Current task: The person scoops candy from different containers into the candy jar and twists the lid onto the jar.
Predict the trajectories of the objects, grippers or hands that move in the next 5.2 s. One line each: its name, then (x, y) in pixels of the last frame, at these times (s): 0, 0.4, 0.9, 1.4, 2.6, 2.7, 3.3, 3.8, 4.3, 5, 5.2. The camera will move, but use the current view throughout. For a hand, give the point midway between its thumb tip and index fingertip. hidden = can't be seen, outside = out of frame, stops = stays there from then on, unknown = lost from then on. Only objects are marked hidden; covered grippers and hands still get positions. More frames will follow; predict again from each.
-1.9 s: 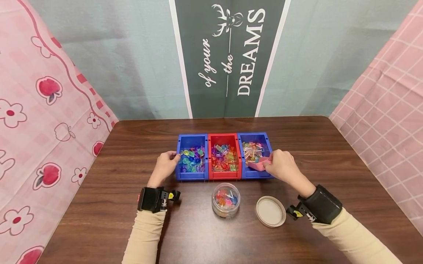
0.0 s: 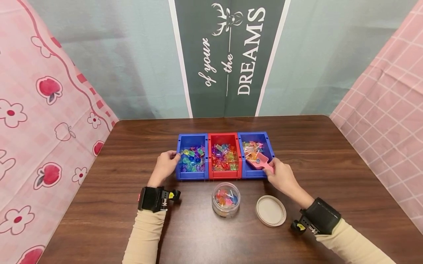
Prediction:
pink plastic scoop: (259, 161) (260, 161) (258, 161) (261, 161) (265, 159) (265, 159) (266, 160) (261, 169) (254, 186) (250, 191) (250, 191)
right hand: (273, 171) (273, 171) (271, 170) (274, 171) (279, 170) (280, 170) (282, 171) (279, 181) (273, 193) (269, 197) (269, 196)

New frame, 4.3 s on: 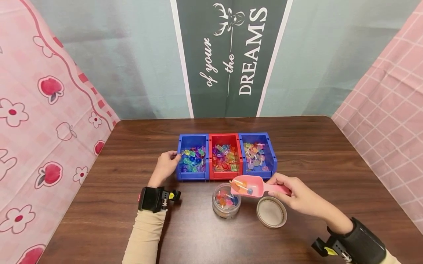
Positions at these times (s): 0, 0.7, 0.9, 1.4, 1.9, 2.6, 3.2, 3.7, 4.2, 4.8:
pink plastic scoop: (254, 187) (251, 192) (251, 192) (250, 189) (248, 188) (250, 189) (257, 183) (265, 169) (262, 163) (259, 162)
right hand: (274, 194) (270, 198) (270, 198) (268, 193) (265, 192) (267, 194) (274, 187) (280, 171) (279, 162) (276, 157)

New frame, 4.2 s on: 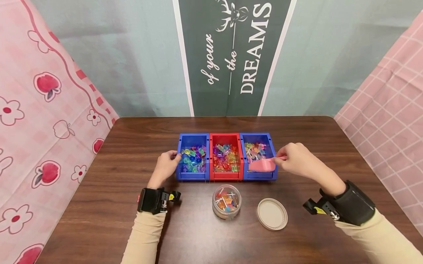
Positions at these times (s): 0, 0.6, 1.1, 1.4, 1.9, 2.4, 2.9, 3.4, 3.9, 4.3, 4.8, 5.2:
pink plastic scoop: (264, 165) (262, 164) (260, 162) (259, 163) (258, 165) (254, 166) (255, 167) (258, 167) stops
right hand: (282, 164) (279, 159) (274, 157) (271, 156) (269, 162) (267, 164) (269, 169) (272, 171) (273, 171) (274, 172) (273, 175) (274, 177)

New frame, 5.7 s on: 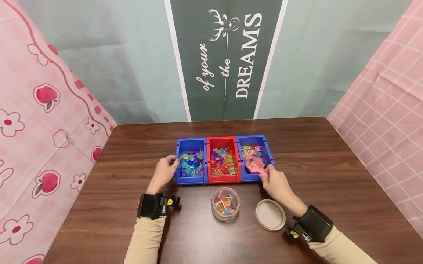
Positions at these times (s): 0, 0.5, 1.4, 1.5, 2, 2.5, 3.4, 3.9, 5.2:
pink plastic scoop: (256, 166) (256, 166) (258, 165) (258, 164) (260, 164) (261, 164) (265, 164) (262, 170) (251, 198)
right hand: (270, 177) (270, 177) (271, 176) (271, 176) (275, 175) (276, 176) (282, 177) (281, 184) (272, 207)

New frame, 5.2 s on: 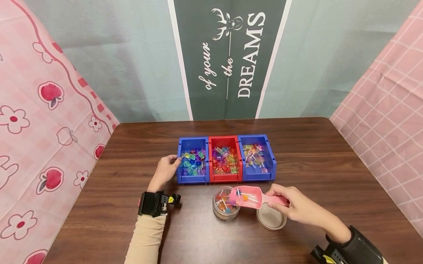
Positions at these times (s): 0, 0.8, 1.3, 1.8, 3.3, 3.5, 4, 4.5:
pink plastic scoop: (252, 197) (251, 193) (251, 195) (253, 193) (265, 168) (263, 168) (259, 167) (256, 166)
right hand: (273, 206) (268, 199) (269, 200) (270, 198) (279, 168) (277, 168) (272, 167) (269, 168)

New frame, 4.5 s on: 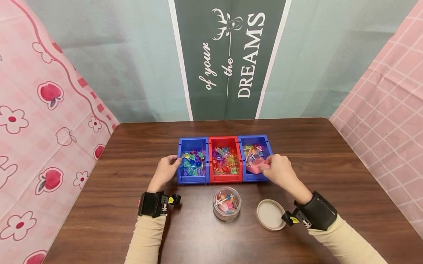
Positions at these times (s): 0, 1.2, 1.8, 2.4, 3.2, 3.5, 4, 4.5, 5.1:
pink plastic scoop: (256, 166) (257, 163) (258, 162) stops

